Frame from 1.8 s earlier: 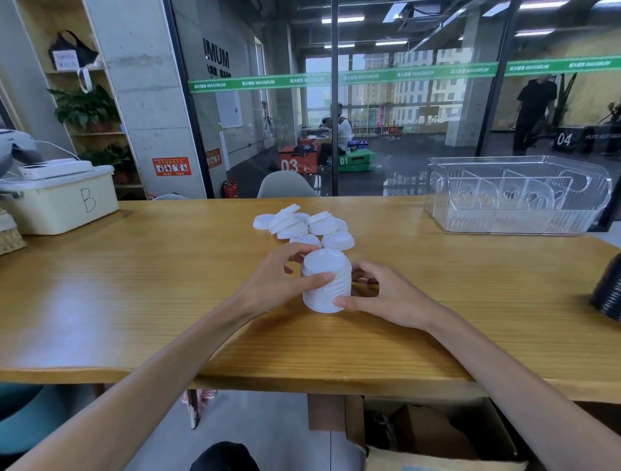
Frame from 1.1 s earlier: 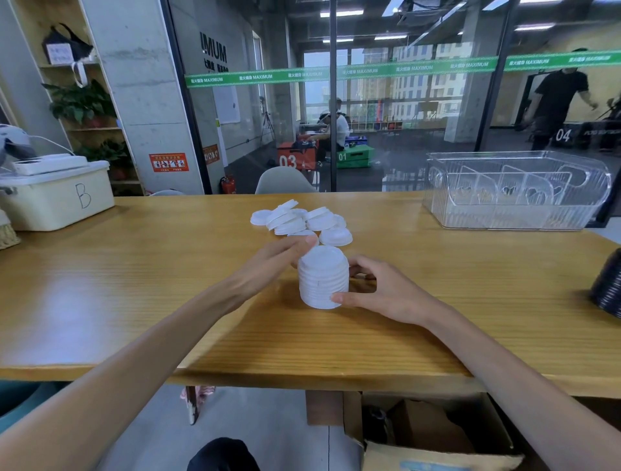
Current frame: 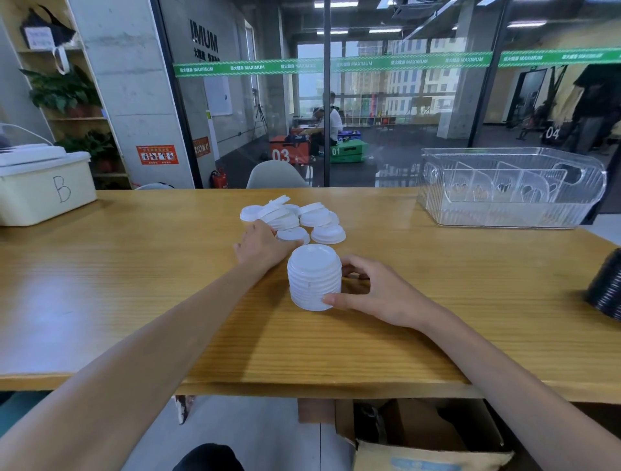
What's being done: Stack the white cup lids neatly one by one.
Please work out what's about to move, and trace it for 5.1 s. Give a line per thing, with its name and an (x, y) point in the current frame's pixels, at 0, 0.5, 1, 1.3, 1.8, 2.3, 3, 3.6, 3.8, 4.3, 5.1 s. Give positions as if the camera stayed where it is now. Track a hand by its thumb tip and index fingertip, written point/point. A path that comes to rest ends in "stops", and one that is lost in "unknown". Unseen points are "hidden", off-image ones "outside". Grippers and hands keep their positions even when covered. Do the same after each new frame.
white cup lid: (293, 235) (288, 235) (267, 235) (288, 234) (311, 253) stops
left hand: (308, 238)/(277, 245) (301, 241)/(275, 236) (281, 237)/(261, 235) (294, 239)/(283, 228) (316, 267)/(305, 243) (318, 265)/(310, 243) (316, 267)/(307, 247) (328, 256)/(316, 232) (324, 264)/(320, 245) (317, 251)/(318, 238) (294, 232)/(272, 242)

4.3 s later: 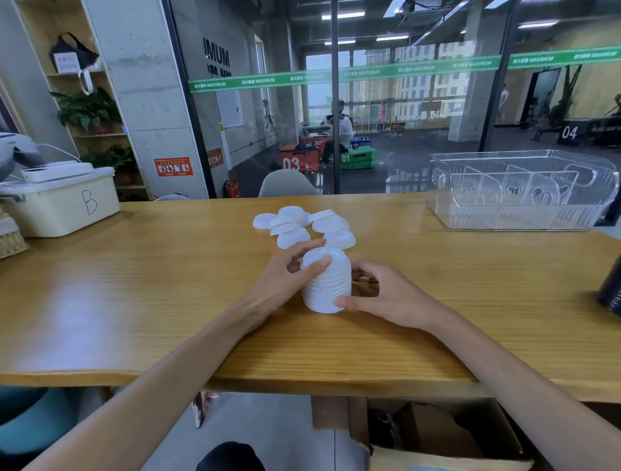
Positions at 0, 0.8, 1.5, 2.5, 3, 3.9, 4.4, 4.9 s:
white cup lid: (293, 236) (295, 235) (283, 237) (324, 255) stops
left hand: (327, 256)/(328, 244) (305, 238)/(284, 248) (296, 245)/(269, 238) (335, 269)/(325, 242) (334, 267)/(323, 243) (308, 235)/(318, 241) (298, 246)/(268, 242) (295, 254)/(278, 249)

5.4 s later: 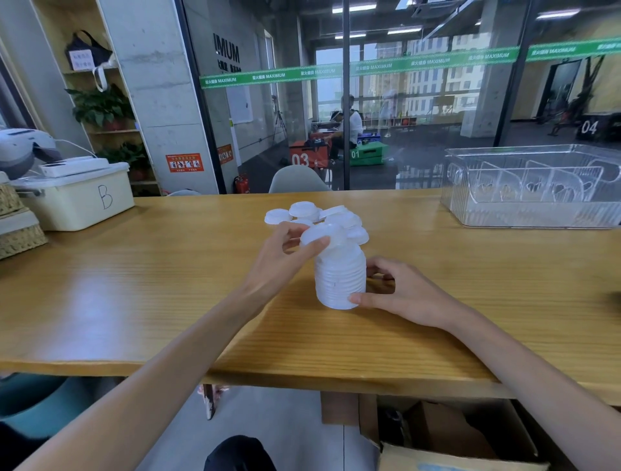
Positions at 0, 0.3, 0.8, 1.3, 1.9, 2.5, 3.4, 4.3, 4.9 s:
white cup lid: (323, 236) (337, 246) (338, 249) stops
left hand: (323, 239)/(312, 232) (340, 257)/(332, 236) (344, 265)/(332, 240) (342, 256)/(335, 237) (341, 254)/(338, 232) (338, 253)/(338, 235) (337, 247)/(338, 235) (308, 224)/(279, 220) (308, 229)/(287, 224)

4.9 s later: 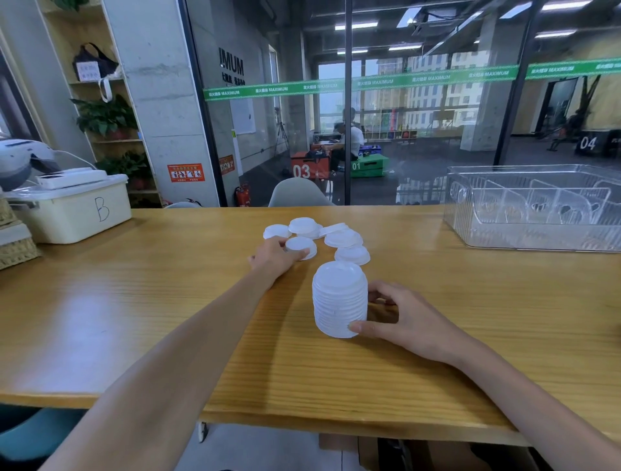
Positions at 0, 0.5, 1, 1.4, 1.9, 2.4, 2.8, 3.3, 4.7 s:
white cup lid: (301, 246) (299, 244) (296, 265) (315, 249) (338, 268) stops
white cup lid: hidden (305, 266) (300, 292) (300, 292) (300, 292) (300, 292) (300, 292) (300, 292) (298, 255)
left hand: (308, 247)/(286, 241) (307, 257)/(289, 239) (304, 272)/(283, 257) (311, 261)/(310, 238) (328, 285)/(336, 255) (338, 282)/(340, 257) (343, 285)/(342, 260) (329, 264)/(335, 251) (301, 255)/(297, 241)

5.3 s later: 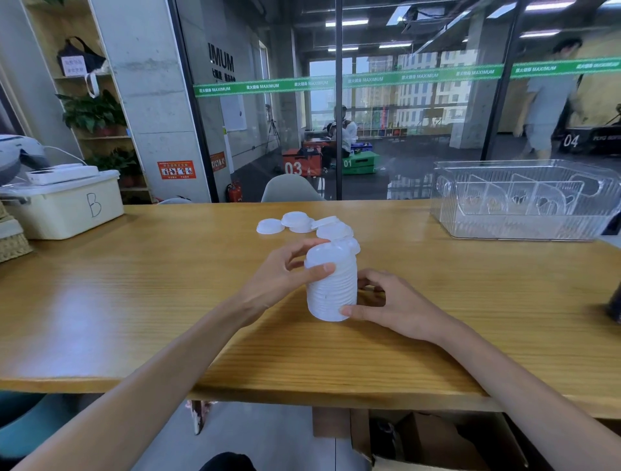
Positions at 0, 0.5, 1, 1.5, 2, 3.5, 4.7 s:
white cup lid: (325, 220) (325, 220) (325, 220) (325, 220) (331, 219) (324, 246) (329, 253)
left hand: (331, 266)/(329, 242) (333, 268)/(333, 247) (322, 247)/(332, 246) (315, 221)/(310, 232) (328, 211)/(311, 222) (315, 259)/(324, 238) (305, 233)/(324, 237)

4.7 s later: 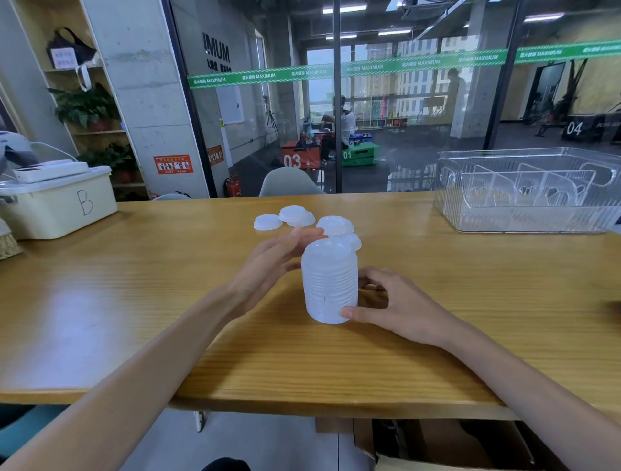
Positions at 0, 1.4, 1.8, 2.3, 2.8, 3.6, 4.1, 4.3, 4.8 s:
white cup lid: (335, 224) (319, 217) (299, 210) (327, 247) stops
white cup lid: (349, 241) (349, 241) (349, 241) (349, 241) (349, 241) (349, 241) (330, 233) (322, 229) (303, 221)
left hand: (303, 230)/(323, 234) (331, 221)/(312, 209) (302, 214)/(297, 201) (337, 264)/(328, 232) (328, 259)/(327, 238) (314, 224)/(327, 241) unknown

